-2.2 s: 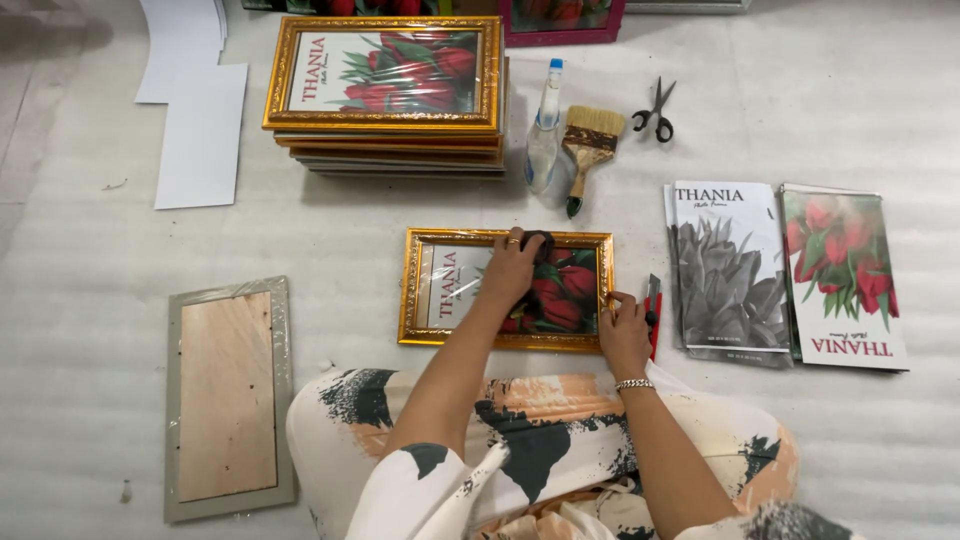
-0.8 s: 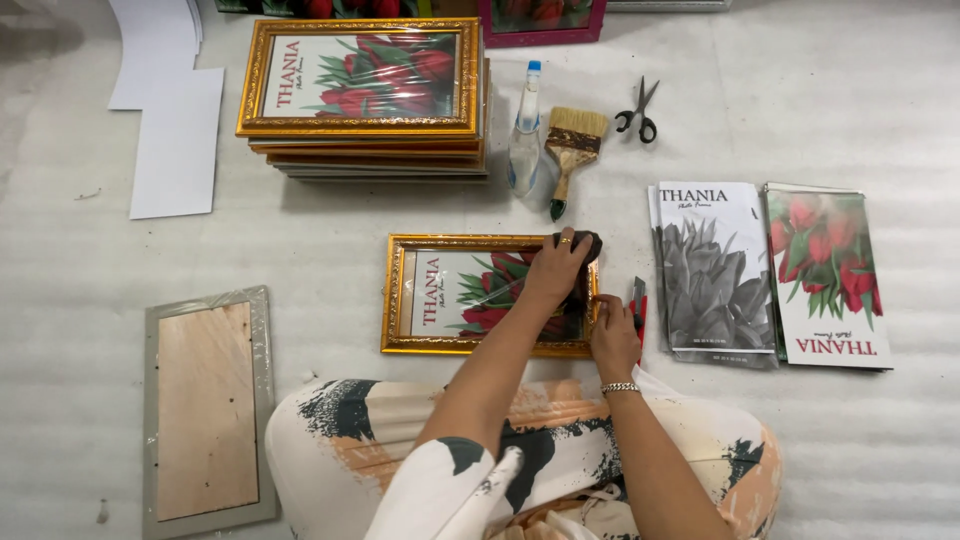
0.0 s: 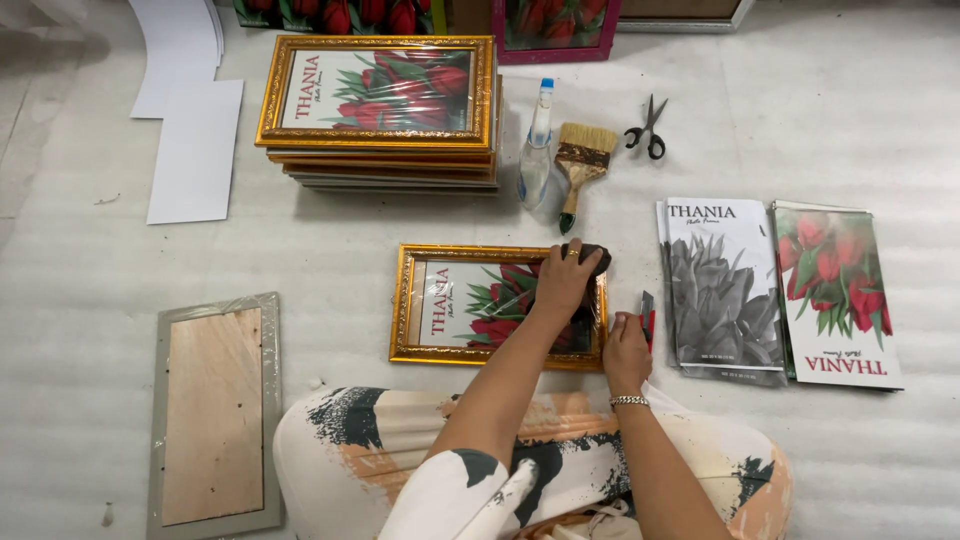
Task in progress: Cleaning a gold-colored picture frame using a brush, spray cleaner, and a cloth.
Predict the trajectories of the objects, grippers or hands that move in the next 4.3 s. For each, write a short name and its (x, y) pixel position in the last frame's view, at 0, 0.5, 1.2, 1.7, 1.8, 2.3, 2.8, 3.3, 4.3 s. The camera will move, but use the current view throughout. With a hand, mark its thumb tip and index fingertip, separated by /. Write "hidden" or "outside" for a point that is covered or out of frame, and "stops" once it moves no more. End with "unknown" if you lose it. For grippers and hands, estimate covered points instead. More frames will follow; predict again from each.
dark cleaning cloth: (586, 270) (536, 344) (556, 351) (480, 276) (478, 294) (447, 291) (426, 341) (431, 266) (552, 261)
left hand: (584, 271)/(600, 257) (528, 353)/(552, 338) (548, 366)/(570, 349) (471, 287)/(489, 266) (474, 306)/(489, 290) (437, 300)/(458, 286) (412, 352)/(432, 339) (421, 274)/(437, 262) (562, 273)/(570, 250)

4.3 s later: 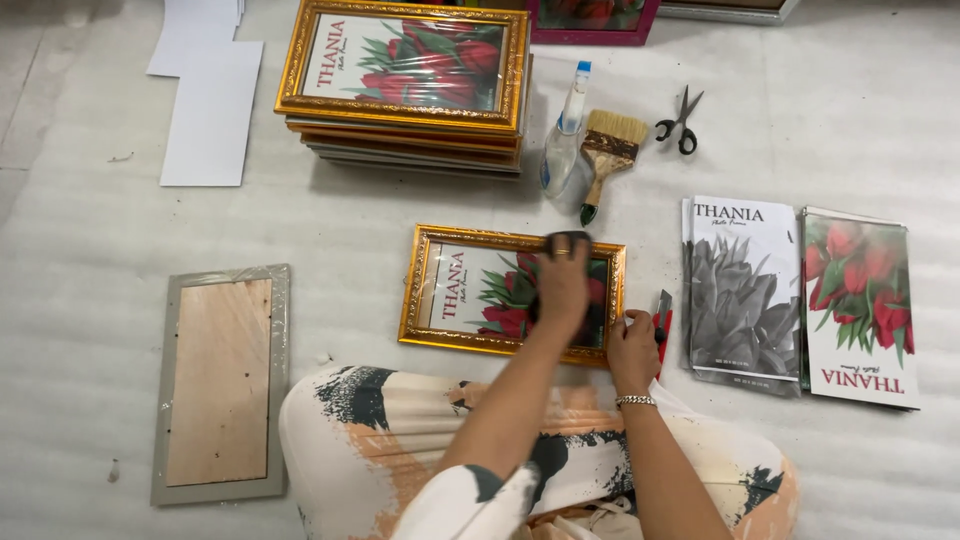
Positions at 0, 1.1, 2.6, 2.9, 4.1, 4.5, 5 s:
dark cleaning cloth: (566, 252) (524, 247) (611, 266) (599, 346) (512, 353) (401, 335) (408, 268)
left hand: (575, 265)/(584, 242) (532, 253)/(537, 236) (615, 284)/(628, 271) (605, 361)/(618, 351) (504, 359)/(517, 360) (390, 342)/(403, 345) (403, 273)/(414, 253)
right hand: (623, 322)/(628, 317) (622, 323)/(627, 317) (643, 314)/(641, 313) (671, 313)/(670, 313) (660, 315)/(651, 312) (641, 312)/(634, 313) (621, 314)/(629, 311)

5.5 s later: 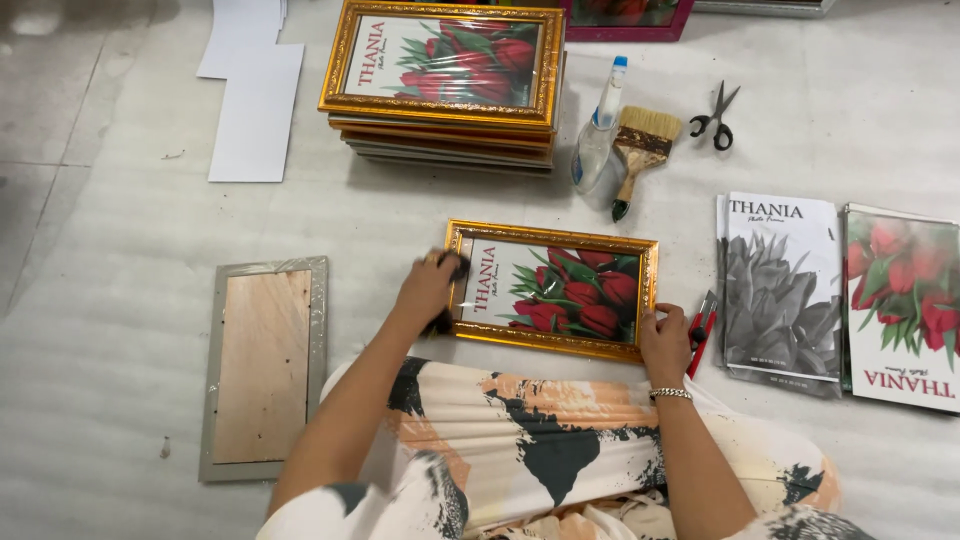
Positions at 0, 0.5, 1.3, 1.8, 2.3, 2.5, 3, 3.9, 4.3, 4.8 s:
dark cleaning cloth: (449, 279) (450, 270) (478, 316) (494, 232) (523, 317) (534, 269) (553, 294) (597, 233) (611, 334) (632, 270)
left hand: (443, 281)/(455, 264) (444, 270)/(457, 254) (471, 328)/(500, 313) (511, 247)/(514, 217) (516, 333)/(545, 322) (535, 277)/(558, 277) (558, 309)/(578, 289) (598, 249)/(619, 228) (607, 354)/(630, 335) (638, 266)/(654, 259)
right hand: (651, 311)/(658, 309) (650, 311)/(659, 309) (649, 311)/(658, 308) (648, 309)/(656, 306) (648, 309)/(657, 306) (647, 307)/(656, 305) (646, 310)/(653, 307) (648, 308)/(656, 304) (665, 308)/(659, 307) (671, 304)/(661, 308)

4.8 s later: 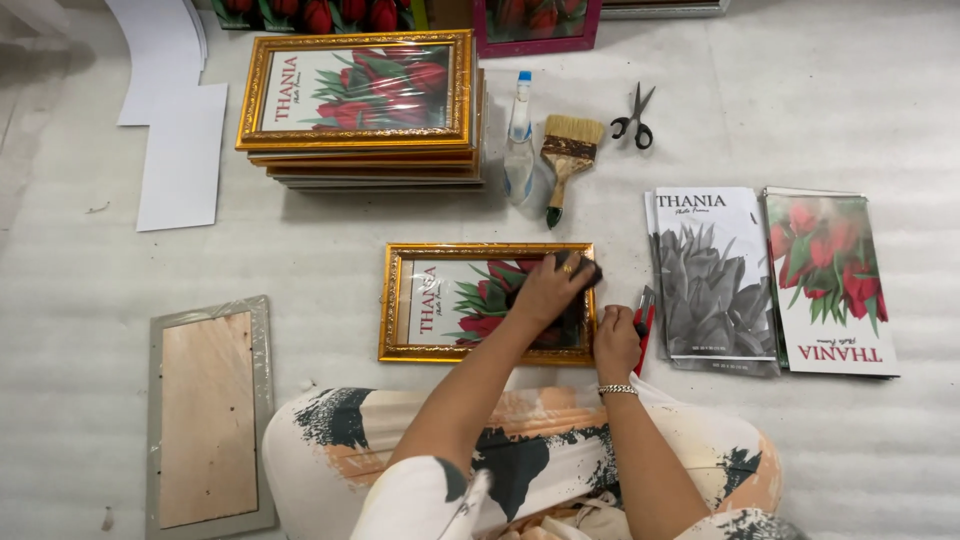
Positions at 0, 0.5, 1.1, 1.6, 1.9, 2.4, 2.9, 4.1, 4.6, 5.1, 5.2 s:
dark cleaning cloth: (573, 279) (580, 273) (542, 370) (384, 344) (379, 331) (378, 263) (514, 257) (552, 356) (534, 247) (501, 348) (487, 342)
left hand: (578, 274)/(592, 266) (586, 292)/(597, 277) (536, 375)/(548, 374) (376, 359)/(385, 360) (372, 338)/(379, 332) (386, 270)/(387, 244) (521, 259)/(529, 245) (556, 370)/(570, 366) (546, 261)/(558, 243) (492, 370)/(516, 351) (483, 358)/(505, 343)
right hand: (614, 308)/(607, 312) (638, 306)/(633, 312) (620, 320)/(624, 312) (594, 327)/(601, 325) (595, 327)/(600, 325) (594, 328)/(597, 327) (593, 328)/(595, 327) (618, 318)/(608, 316) (610, 319)/(602, 316) stops

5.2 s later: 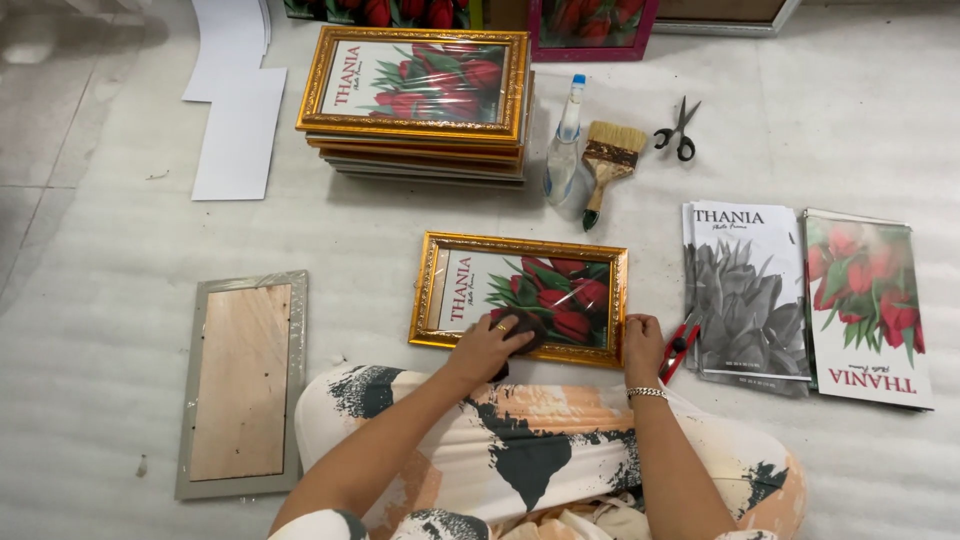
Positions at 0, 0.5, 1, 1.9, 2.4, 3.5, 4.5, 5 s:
dark cleaning cloth: (513, 332) (513, 277) (476, 316) (446, 302) (444, 267) (606, 339) (533, 323) (578, 298)
left hand: (509, 347)/(532, 334) (508, 284)/(530, 274) (468, 316)/(490, 315) (432, 307)/(454, 291) (438, 279)/(449, 259) (610, 354)/(630, 338) (540, 337)/(552, 310) (573, 301)/(595, 291)
right hand: (631, 321)/(627, 318) (629, 321)/(627, 318) (627, 323)/(627, 318) (627, 322)/(628, 318) (628, 323)/(629, 318) (675, 317)/(651, 319) (652, 308)/(631, 319) (647, 306)/(630, 319)

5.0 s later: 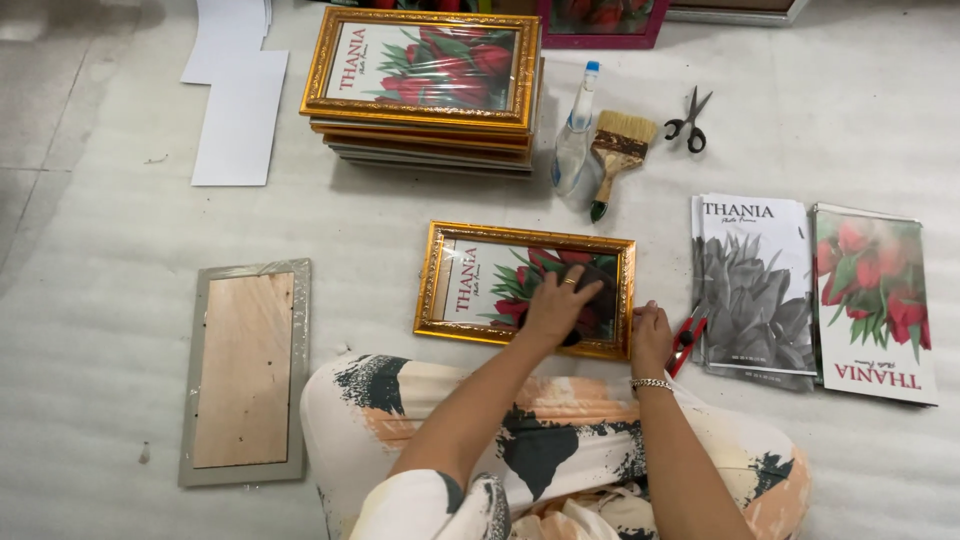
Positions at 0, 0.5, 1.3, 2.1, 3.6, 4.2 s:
dark cleaning cloth: (582, 291) (430, 251) (618, 249) (439, 249) (531, 309) (507, 328)
left hand: (578, 294)/(600, 284) (430, 257)/(427, 230) (626, 264)/(634, 243) (448, 265)/(445, 233) (538, 320)/(539, 292) (494, 336)/(516, 328)

